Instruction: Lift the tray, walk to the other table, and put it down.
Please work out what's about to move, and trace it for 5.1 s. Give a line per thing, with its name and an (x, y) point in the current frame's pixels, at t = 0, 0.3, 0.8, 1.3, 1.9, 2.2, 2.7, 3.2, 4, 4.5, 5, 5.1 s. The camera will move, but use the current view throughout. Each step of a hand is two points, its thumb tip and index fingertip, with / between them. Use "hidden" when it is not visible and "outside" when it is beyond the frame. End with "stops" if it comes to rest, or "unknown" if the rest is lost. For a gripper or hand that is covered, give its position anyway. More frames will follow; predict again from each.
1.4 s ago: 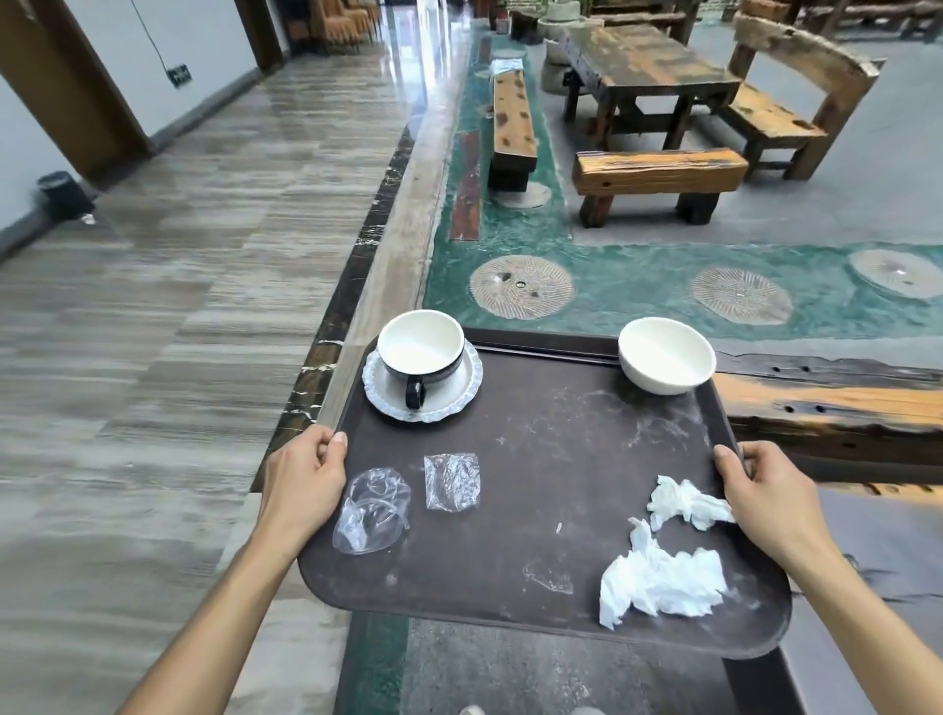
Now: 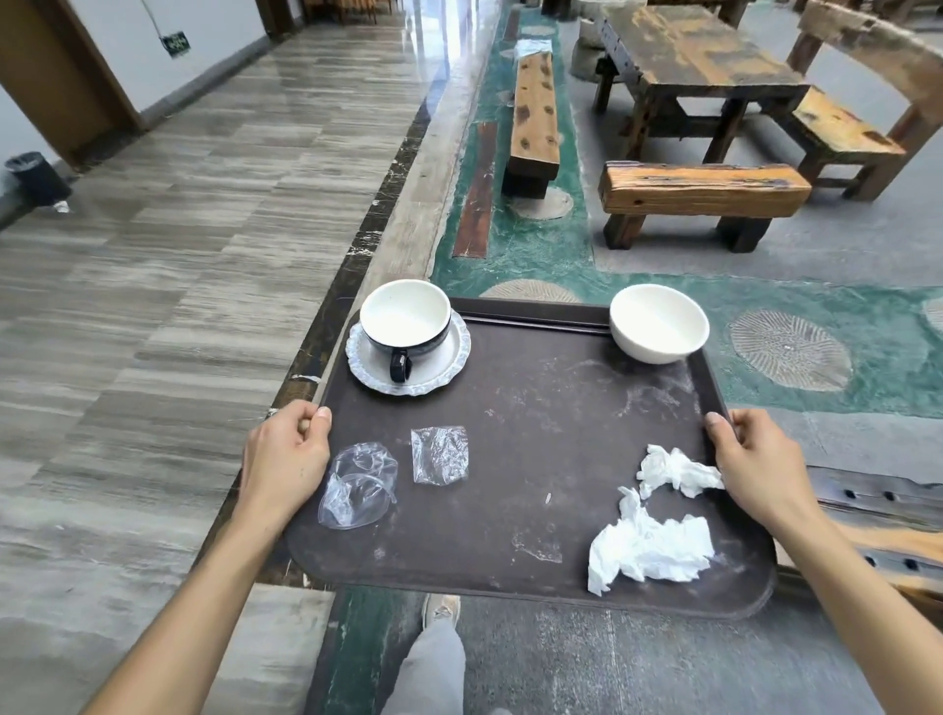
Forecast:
dark brown tray with dishes and litter: (528, 450) (501, 348) (500, 263) (534, 201) (534, 145) (532, 118) (554, 100) (580, 75) (579, 39) (591, 30) (613, 20) (616, 19)
left hand: (322, 414)/(323, 437) (333, 315)/(333, 333) (366, 240)/(366, 252) (415, 184)/(415, 199) (438, 129)/(437, 140) (446, 101)/(444, 112) (476, 86)/(475, 96) (508, 67)/(509, 74) (519, 30)/(520, 35) (536, 22)/(536, 28) (562, 11)/(562, 16) (565, 10)/(565, 15)
right hand: (715, 416)/(720, 432) (665, 336)/(670, 353) (635, 252)/(639, 268) (643, 185)/(646, 200) (625, 137)/(629, 149) (617, 112)/(620, 123) (627, 94)/(630, 105) (646, 66)/(648, 75) (637, 35)/(638, 43) (645, 24)/(647, 32) (665, 16)/(666, 23) (667, 16)/(668, 22)

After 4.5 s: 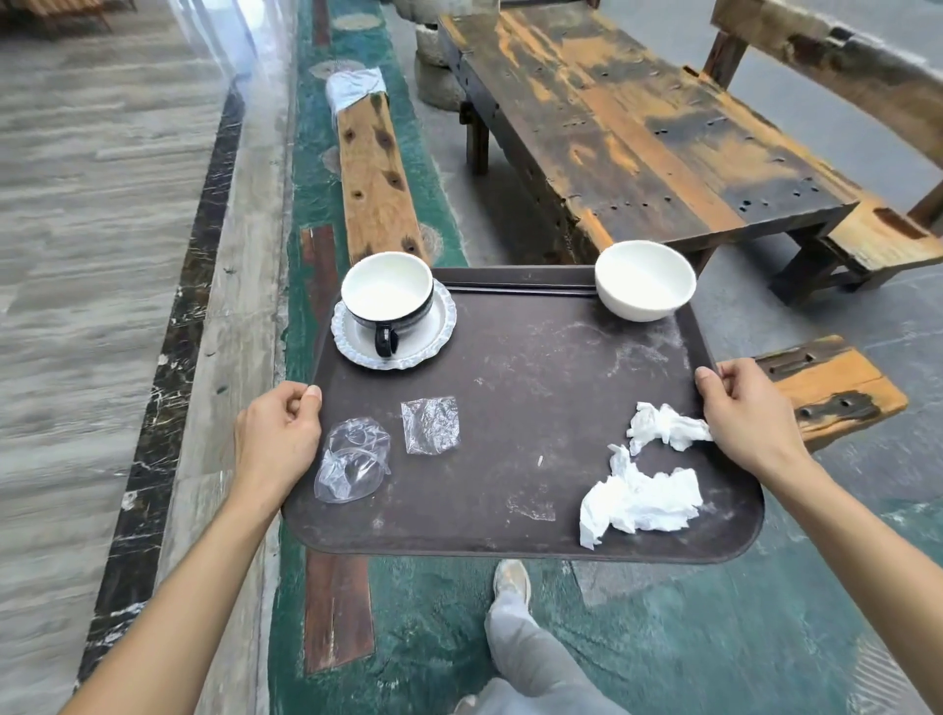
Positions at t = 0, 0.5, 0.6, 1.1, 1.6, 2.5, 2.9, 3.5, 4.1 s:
dark brown tray with dishes and litter: (523, 408) (556, 272) (558, 256) (563, 176) (580, 128) (629, 85) (633, 110) (629, 162) (630, 161)
left hand: (312, 391)/(318, 411) (392, 254)/(397, 269) (402, 238)/(406, 252) (440, 148)/(440, 164) (475, 103)/(477, 115) (552, 58)/(550, 66) (582, 75)/(580, 84) (596, 127)/(591, 135) (597, 129)/(594, 132)
right hand: (705, 369)/(711, 389) (699, 247)/(705, 264) (697, 235)/(702, 251) (681, 168)/(683, 183) (684, 124)/(685, 138) (717, 96)/(714, 106) (697, 141)/(693, 146) (674, 195)/(671, 201) (676, 194)/(672, 201)

